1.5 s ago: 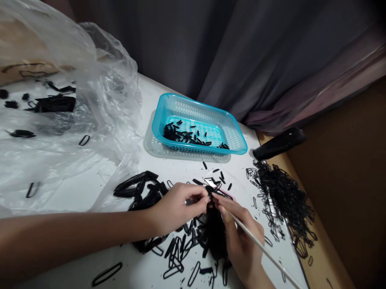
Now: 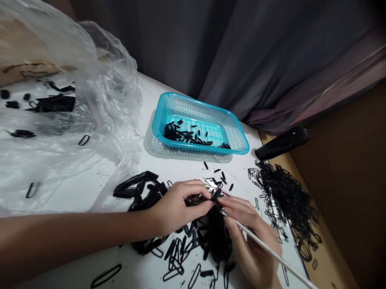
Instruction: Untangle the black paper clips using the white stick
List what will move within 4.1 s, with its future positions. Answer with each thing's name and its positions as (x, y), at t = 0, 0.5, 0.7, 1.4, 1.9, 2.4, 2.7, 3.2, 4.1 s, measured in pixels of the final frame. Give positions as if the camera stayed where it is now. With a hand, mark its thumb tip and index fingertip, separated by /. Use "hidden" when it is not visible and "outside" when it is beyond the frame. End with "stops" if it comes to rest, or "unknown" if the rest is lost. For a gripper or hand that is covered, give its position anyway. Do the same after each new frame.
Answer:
white stick: (268, 250) (278, 248) (272, 251) (273, 247) (290, 237) (291, 227) (296, 236) (297, 214) (259, 212)
left hand: (211, 201)/(211, 207) (210, 203)/(210, 210) (208, 202)/(208, 209) (211, 202)/(211, 211) (212, 204)/(207, 208) (211, 202)/(205, 215) (209, 205)/(200, 216) (212, 205)/(208, 222) (205, 191)/(204, 200)
right hand: (228, 220)/(223, 214) (224, 214)/(218, 207) (222, 213)/(215, 207) (226, 211)/(220, 202) (238, 202)/(235, 198) (246, 198)/(241, 196) (246, 199)/(243, 195) (262, 190)/(259, 192) (223, 213)/(223, 219)

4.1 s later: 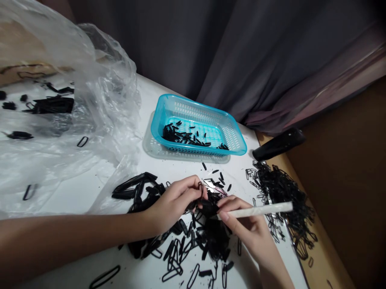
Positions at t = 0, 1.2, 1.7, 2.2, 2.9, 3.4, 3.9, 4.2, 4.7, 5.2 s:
white stick: (256, 211) (274, 203) (274, 219) (277, 252) (284, 237) (269, 207) (251, 201) (257, 200) (273, 224) (272, 242)
tangled bunch of black clips: (209, 209) (224, 210) (219, 212) (214, 212) (217, 212) (215, 212) (207, 211) (214, 211) stops
left hand: (203, 191)/(202, 200) (215, 209)/(210, 214) (214, 210)/(211, 208) (216, 200)/(200, 220) (214, 211)/(212, 217) (215, 201)/(208, 221) (212, 217)/(212, 207) (212, 207)/(210, 214) (213, 203)/(211, 212) (209, 200)/(207, 211)
right hand: (221, 213)/(221, 219) (252, 196)/(249, 203) (230, 212)/(227, 215) (231, 217)/(223, 216) (230, 217)/(226, 214) (235, 203)/(230, 205) (232, 204)/(227, 207) (234, 200)/(229, 202) (228, 210)/(224, 206) (222, 212)/(215, 203)

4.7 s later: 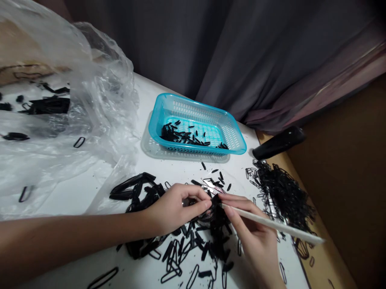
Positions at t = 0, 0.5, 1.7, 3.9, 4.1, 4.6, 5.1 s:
white stick: (273, 225) (272, 243) (290, 211) (282, 211) (272, 208) (265, 208) (263, 214)
tangled bunch of black clips: (216, 212) (213, 212) (218, 209) (188, 245) stops
left hand: (212, 203)/(210, 212) (209, 200)/(206, 211) (205, 200)/(201, 206) unknown
right hand: (227, 210)/(223, 206) (221, 212)/(214, 203) (250, 193)/(245, 192) (245, 198)/(233, 195) (244, 202)/(230, 199) (242, 206)/(226, 199) (234, 208)/(221, 205)

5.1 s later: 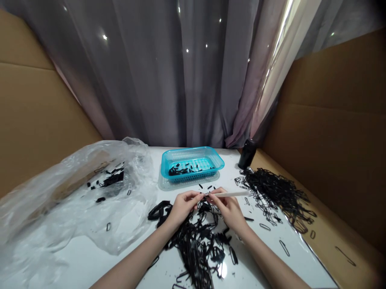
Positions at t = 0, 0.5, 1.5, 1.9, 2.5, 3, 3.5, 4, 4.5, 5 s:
white stick: (230, 194) (223, 202) (231, 200) (235, 191) (229, 190) (229, 192) (232, 193) (234, 192) (231, 197) (231, 199)
left hand: (206, 195)/(205, 198) (207, 197)/(207, 201) (213, 228)/(215, 199) (208, 209)/(202, 185) (197, 198)/(199, 193) (199, 200)/(200, 201) (203, 196)/(203, 194) (204, 197)/(203, 195) (206, 200)/(205, 198) (205, 198)/(206, 197)
right hand: (211, 194)/(209, 199) (210, 197)/(205, 202) (218, 193)/(213, 197) (219, 189)/(217, 195) (216, 194)/(214, 200) (214, 194)/(213, 200) (213, 191)/(210, 194) (215, 190)/(213, 193) (211, 194)/(209, 198) (212, 194)/(209, 199)

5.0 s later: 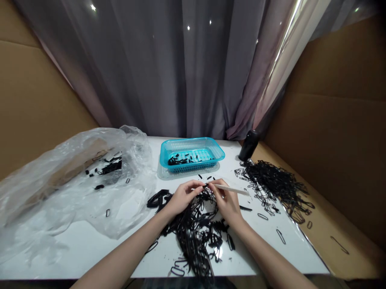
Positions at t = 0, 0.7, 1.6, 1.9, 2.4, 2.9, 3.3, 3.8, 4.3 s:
white stick: (230, 189) (229, 191) (234, 189) (233, 192) (234, 192) (240, 187) (241, 189) (236, 207) (237, 196)
left hand: (204, 188)/(205, 187) (205, 190)/(205, 189) (202, 187)/(202, 190) (202, 187)/(205, 186) (204, 186)/(203, 193) (197, 178)/(191, 186) (202, 181)/(198, 188) (207, 186)/(202, 191) (208, 189)/(203, 192)
right hand: (211, 184)/(208, 189) (211, 186)/(207, 190) (212, 185)/(207, 189) (211, 186)/(205, 190) (211, 185)/(207, 189) (213, 185)/(209, 186) (218, 179)/(213, 176) (211, 187)/(217, 189) (211, 187)/(220, 187)

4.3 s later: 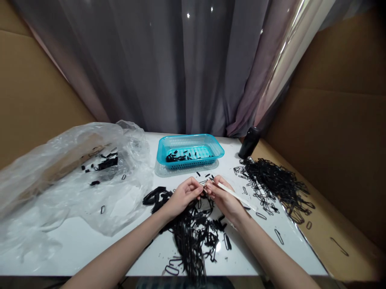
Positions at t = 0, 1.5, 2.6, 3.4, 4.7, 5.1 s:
white stick: (235, 196) (244, 202) (238, 202) (233, 213) (239, 209) (237, 215)
left hand: (205, 188)/(200, 190) (205, 202)/(202, 195) (202, 187)/(199, 186) (202, 185)/(201, 189) (205, 196)/(206, 193) (204, 200)/(203, 198)
right hand: (208, 185)/(217, 186) (213, 189)/(223, 190) (210, 186)/(209, 187) (208, 191)/(203, 190) (214, 185)/(212, 187) (207, 198)/(198, 193)

